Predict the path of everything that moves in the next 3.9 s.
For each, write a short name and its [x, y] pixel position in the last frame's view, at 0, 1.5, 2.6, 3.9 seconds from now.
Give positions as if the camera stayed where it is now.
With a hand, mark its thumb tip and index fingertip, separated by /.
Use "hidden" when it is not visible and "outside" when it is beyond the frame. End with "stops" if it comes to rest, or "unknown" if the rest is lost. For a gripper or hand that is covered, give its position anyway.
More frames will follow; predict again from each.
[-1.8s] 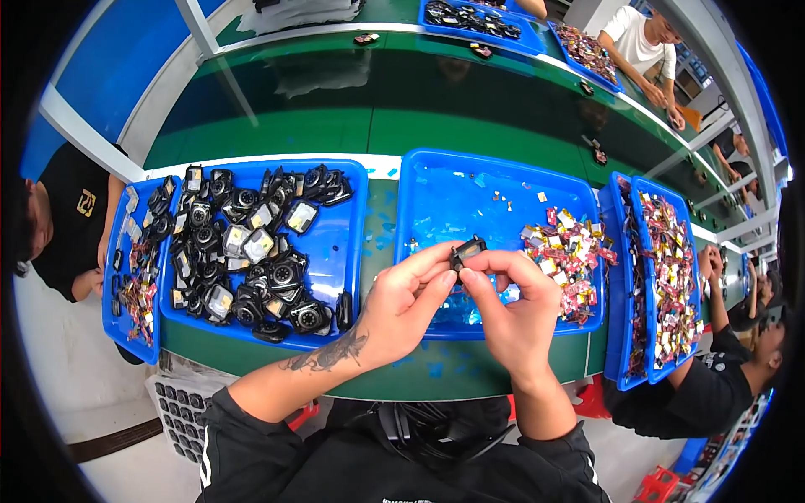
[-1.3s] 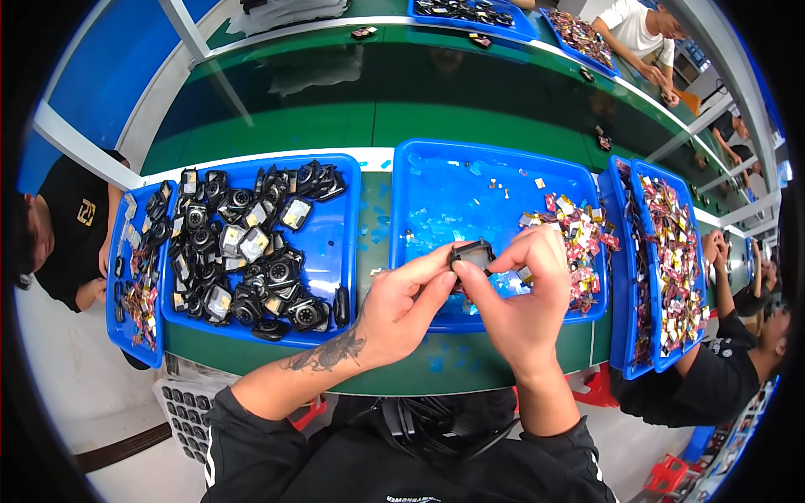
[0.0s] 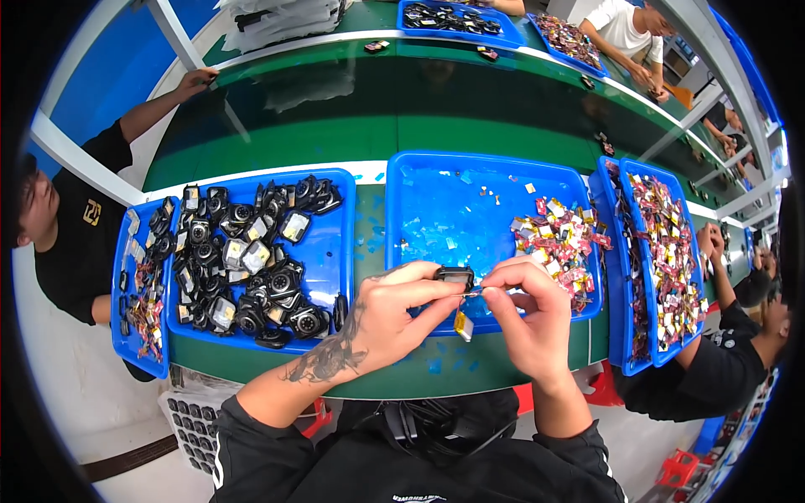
black plastic watch housing: [455, 277] [450, 239] [496, 127] [496, 127]
black plastic watch housing: hidden hidden [420, 253] [433, 267]
left hand: [447, 304]/[454, 285] [431, 269]/[421, 195] [419, 244]/[426, 223] [454, 297]/[453, 287]
right hand: [486, 291]/[486, 282] [474, 248]/[488, 206] [450, 250]/[451, 241] [460, 281]/[466, 273]

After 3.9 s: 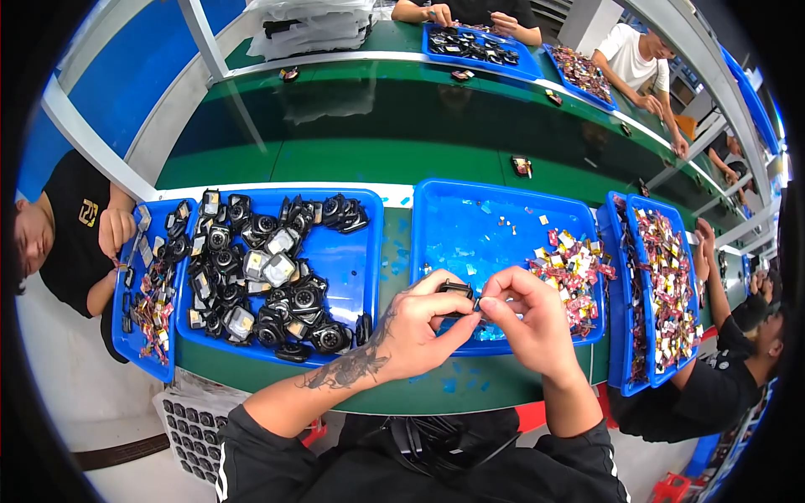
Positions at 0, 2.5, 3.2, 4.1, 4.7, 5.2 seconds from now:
black plastic watch housing: [455, 292] [486, 284] [488, 326] [473, 309] [484, 161] [547, 165]
red circuit board with wired battery: [479, 308] [488, 309] [489, 315] [476, 309] [477, 154] [546, 160]
left hand: [474, 320]/[473, 311] [452, 305]/[468, 266] [469, 330]/[476, 323] [466, 323]/[478, 283] [334, 226]/[336, 196] [436, 211]/[433, 200]
right hand: [480, 306]/[486, 298] [466, 334]/[483, 307] [491, 324]/[495, 316] [476, 318]/[492, 281] [476, 168]/[492, 150] [557, 214]/[563, 212]

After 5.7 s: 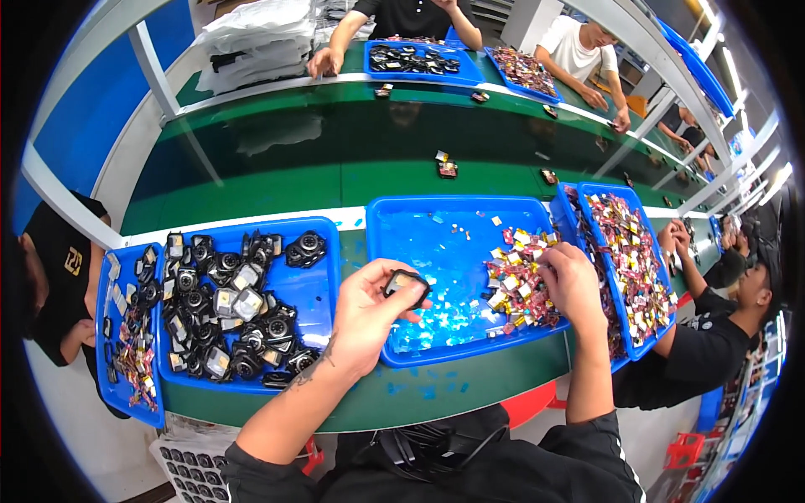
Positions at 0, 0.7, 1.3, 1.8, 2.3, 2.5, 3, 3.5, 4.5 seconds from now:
black plastic watch housing: [405, 289] [404, 287] [416, 284] [412, 308] [402, 300] [417, 294] [391, 303] [431, 295] [440, 299]
red circuit board with wired battery: hidden hidden [480, 299] [440, 342] [431, 328] [444, 310] [442, 326] stops
left hand: [419, 287]/[415, 273] [406, 291]/[406, 270] [445, 327]/[455, 294] [435, 342]/[432, 325] [423, 332]/[419, 320] [448, 325]/[444, 318] [396, 314]/[402, 278] [431, 313]/[441, 279] [429, 314]/[442, 280]
right hand: [545, 267]/[544, 261] [553, 258]/[553, 246] [497, 305]/[505, 298] [437, 329]/[445, 320] [436, 337]/[440, 331] [463, 306]/[449, 285] [451, 334]/[451, 321] [446, 308]/[443, 297] [441, 301]/[462, 298]

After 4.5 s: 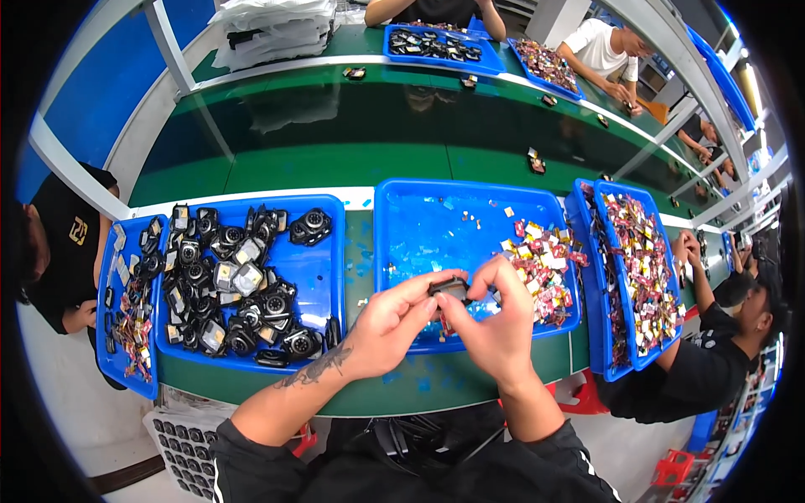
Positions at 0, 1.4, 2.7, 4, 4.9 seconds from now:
black plastic watch housing: [449, 289] [442, 295] [437, 148] [505, 163] [505, 163]
red circuit board with wired battery: [444, 322] [451, 322] [432, 146] [504, 162] [504, 162]
left hand: [437, 305]/[454, 271] [444, 321]/[457, 292] [311, 235]/[318, 208] [429, 284]/[424, 254] [431, 283]/[435, 260]
right hand: [450, 292]/[473, 291] [461, 310]/[478, 296] [437, 151]/[450, 135] [550, 228]/[557, 212] [538, 268]/[539, 257]

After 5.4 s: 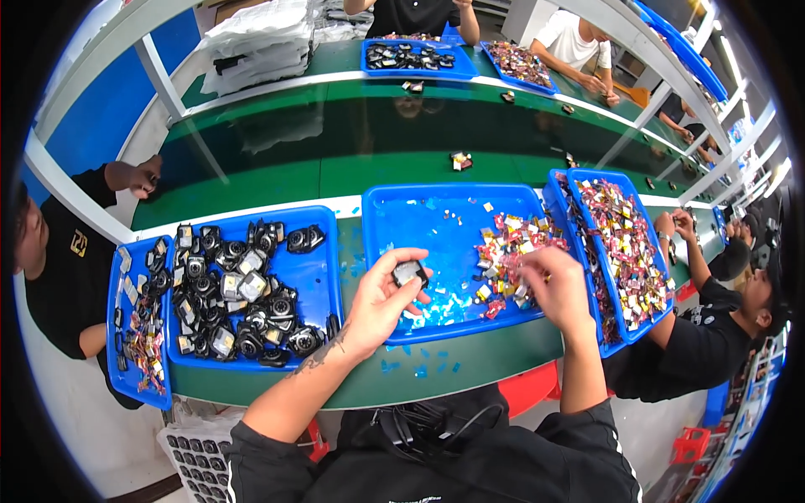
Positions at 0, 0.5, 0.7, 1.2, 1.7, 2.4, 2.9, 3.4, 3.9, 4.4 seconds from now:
black plastic watch housing: [409, 274] [418, 275] [404, 270] [403, 268] [388, 279] [419, 290] [404, 263] [399, 264] [402, 270] [403, 278]
red circuit board with wired battery: [517, 270] [445, 319] [441, 294] [435, 290] hidden hidden [436, 295] [428, 295] [426, 301] [430, 293]
left hand: [420, 281]/[421, 252] [446, 307]/[443, 285] [435, 291]/[431, 284] [434, 294]/[428, 285] [413, 309]/[412, 302] [441, 328]/[439, 314] [431, 287]/[430, 281] [426, 291]/[426, 282] [425, 300]/[427, 289] [422, 300]/[422, 290]
right hand: [524, 271]/[524, 263] [453, 291]/[457, 272] [446, 278]/[448, 260] [493, 259]/[496, 247] [429, 300]/[432, 301] [458, 291]/[449, 293] [443, 267]/[438, 263] [440, 269]/[439, 270] [431, 279]/[430, 285] [429, 255]/[429, 255]

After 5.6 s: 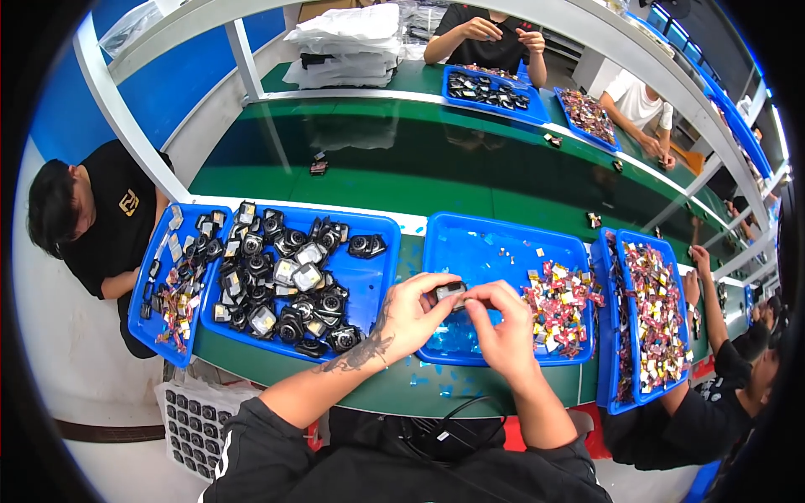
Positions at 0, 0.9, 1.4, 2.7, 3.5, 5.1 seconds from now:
black plastic watch housing: [448, 293] [464, 287] [471, 292] [465, 303] [471, 289] [512, 204]
red circuit board with wired battery: [460, 306] [458, 314] [468, 316] [464, 325] [468, 303] [512, 198]
left hand: [455, 303]/[454, 278] [461, 305]/[469, 282] [463, 312]/[475, 289] [461, 331]/[472, 318] [445, 305]/[460, 259] [444, 297]/[453, 276]
right hand: [466, 305]/[465, 300] [472, 300]/[472, 293] [470, 308]/[481, 301] [475, 322]/[486, 304] [479, 289]/[491, 267] [567, 324]/[567, 317]

